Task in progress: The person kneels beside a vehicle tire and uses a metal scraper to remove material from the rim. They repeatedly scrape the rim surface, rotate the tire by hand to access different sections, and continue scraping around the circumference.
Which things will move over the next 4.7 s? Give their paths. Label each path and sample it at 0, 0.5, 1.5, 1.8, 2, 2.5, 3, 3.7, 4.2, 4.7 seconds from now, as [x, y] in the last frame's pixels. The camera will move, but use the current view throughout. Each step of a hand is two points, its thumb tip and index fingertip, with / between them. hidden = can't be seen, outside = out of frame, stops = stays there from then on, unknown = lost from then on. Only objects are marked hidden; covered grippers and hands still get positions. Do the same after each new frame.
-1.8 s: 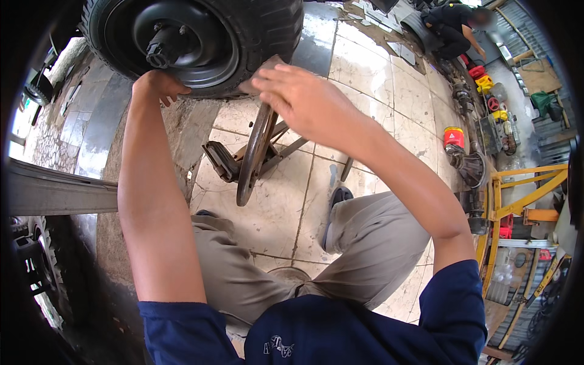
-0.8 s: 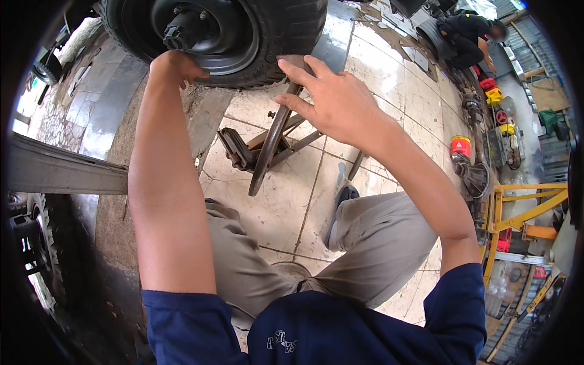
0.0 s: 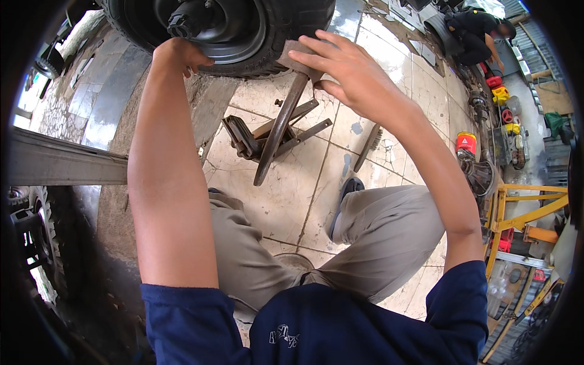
reddish-brown sandpaper piece: [298, 58] [285, 101] [292, 105] [288, 100] [287, 101] [286, 115] [278, 88] [288, 55] [268, 62] [268, 69]
right hand: [322, 80]/[292, 52] [309, 104]/[277, 89] [299, 98]/[279, 94] [300, 93]/[282, 89] [303, 88]/[281, 87] [308, 129]/[271, 94] [285, 106]/[272, 75] [297, 68]/[285, 50] [286, 76]/[272, 57] [284, 75]/[268, 62]

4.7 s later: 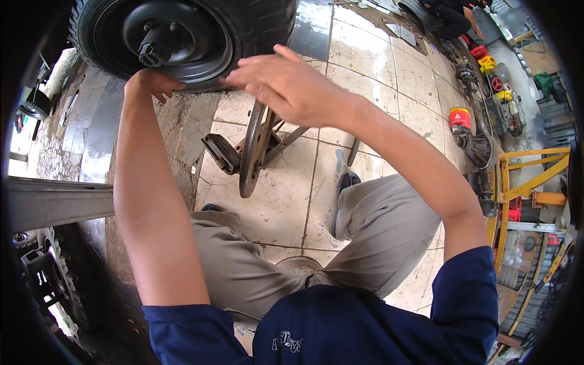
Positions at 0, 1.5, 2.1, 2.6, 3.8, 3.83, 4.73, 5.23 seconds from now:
reddish-brown sandpaper piece: [234, 83] [237, 78] [248, 72] [233, 94] [262, 58] [254, 69] [268, 45] [251, 58]
right hand: [249, 86]/[234, 76] [255, 80]/[241, 68] [262, 80]/[249, 71] [256, 94]/[235, 86] [276, 64]/[262, 55] [273, 69]/[257, 61] [276, 56]/[261, 48] [263, 68]/[260, 59]

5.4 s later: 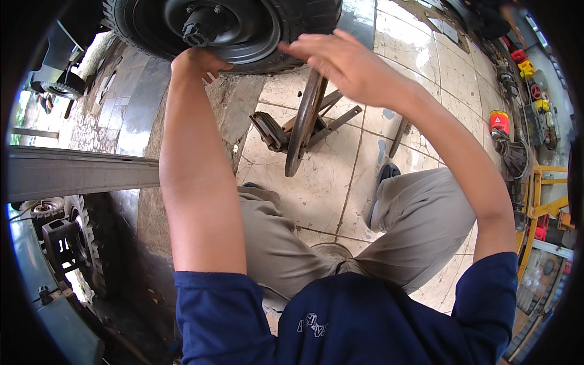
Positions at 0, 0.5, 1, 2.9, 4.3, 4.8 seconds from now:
reddish-brown sandpaper piece: [287, 49] [317, 29] [295, 49] [310, 42] [324, 34] [318, 35]
left hand: [231, 68]/[218, 73] [232, 67]/[220, 70] [261, 53]/[253, 49] [302, 57]/[312, 60] [319, 69]/[322, 67] [312, 69]/[311, 67]
right hand: [311, 61]/[299, 47] [319, 42]/[312, 38] [316, 56]/[303, 46] [324, 58]/[311, 45] [338, 42]/[327, 33] [332, 44]/[316, 31]

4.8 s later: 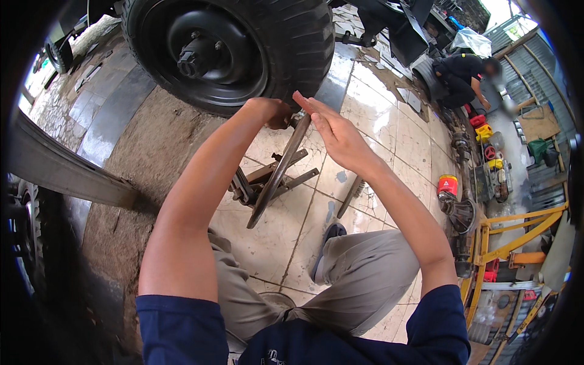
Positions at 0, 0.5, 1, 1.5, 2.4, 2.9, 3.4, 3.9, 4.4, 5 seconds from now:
reddish-brown sandpaper piece: [302, 101] [300, 100] [312, 100] [310, 100] [299, 109] [307, 98] [279, 117] [304, 110] [287, 126] [308, 103]
left hand: [282, 126]/[281, 123] [281, 134]/[280, 128] [300, 133]/[298, 132] [300, 127]/[296, 126] [300, 131]/[298, 129] [297, 124]/[289, 121] [293, 118]/[283, 117] [293, 122]/[280, 117] stops
right hand: [313, 113]/[301, 96] [312, 112]/[303, 99] [321, 111]/[315, 102] [319, 112]/[312, 100] [314, 116]/[300, 101] [311, 114]/[305, 103] [302, 127]/[295, 109] [313, 128]/[310, 113] [303, 142]/[298, 121] [316, 121]/[310, 104]

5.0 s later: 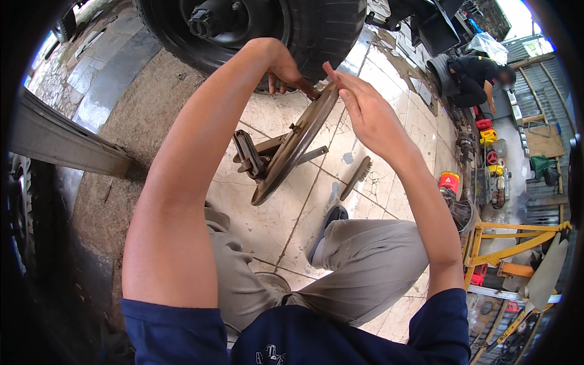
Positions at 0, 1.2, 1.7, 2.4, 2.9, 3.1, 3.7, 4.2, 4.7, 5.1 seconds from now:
reddish-brown sandpaper piece: [331, 73] [332, 71] [320, 80] [314, 81] [320, 77] [308, 91] [307, 80] [319, 83] [307, 98] [301, 104]
left hand: [305, 94]/[295, 90] [306, 91]/[292, 87] [308, 93]/[292, 88] [304, 92]/[290, 87] [291, 85]/[287, 83] [288, 88]/[282, 86] [300, 92]/[291, 86] [330, 51]/[333, 42] [331, 36]/[355, 28] [314, 40]/[318, 35]
right hand: [338, 93]/[332, 75] [349, 106]/[329, 74] [356, 121]/[326, 78] [353, 115]/[319, 76] [344, 111]/[320, 75] [344, 120]/[312, 83] [354, 121]/[320, 84] [350, 113]/[322, 83] [341, 123]/[311, 97] [342, 118]/[311, 97]

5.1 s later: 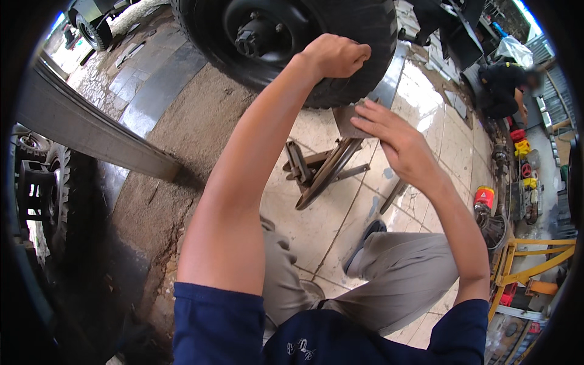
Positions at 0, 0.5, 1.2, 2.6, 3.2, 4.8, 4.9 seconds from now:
reddish-brown sandpaper piece: [351, 121] [362, 106] [337, 104] [355, 104] [361, 106] [346, 129] [347, 128]
left hand: [360, 62]/[363, 57] [322, 99]/[314, 90] [297, 95]/[294, 89] [306, 97]/[296, 90] [349, 80]/[351, 71] [488, 261]/[492, 262] [488, 261]/[492, 261]
right hand: [387, 135]/[360, 115] [386, 129]/[361, 109] [371, 119]/[345, 100] [386, 131]/[359, 100] [399, 135]/[368, 106] [384, 143]/[353, 123] [385, 140]/[354, 119]

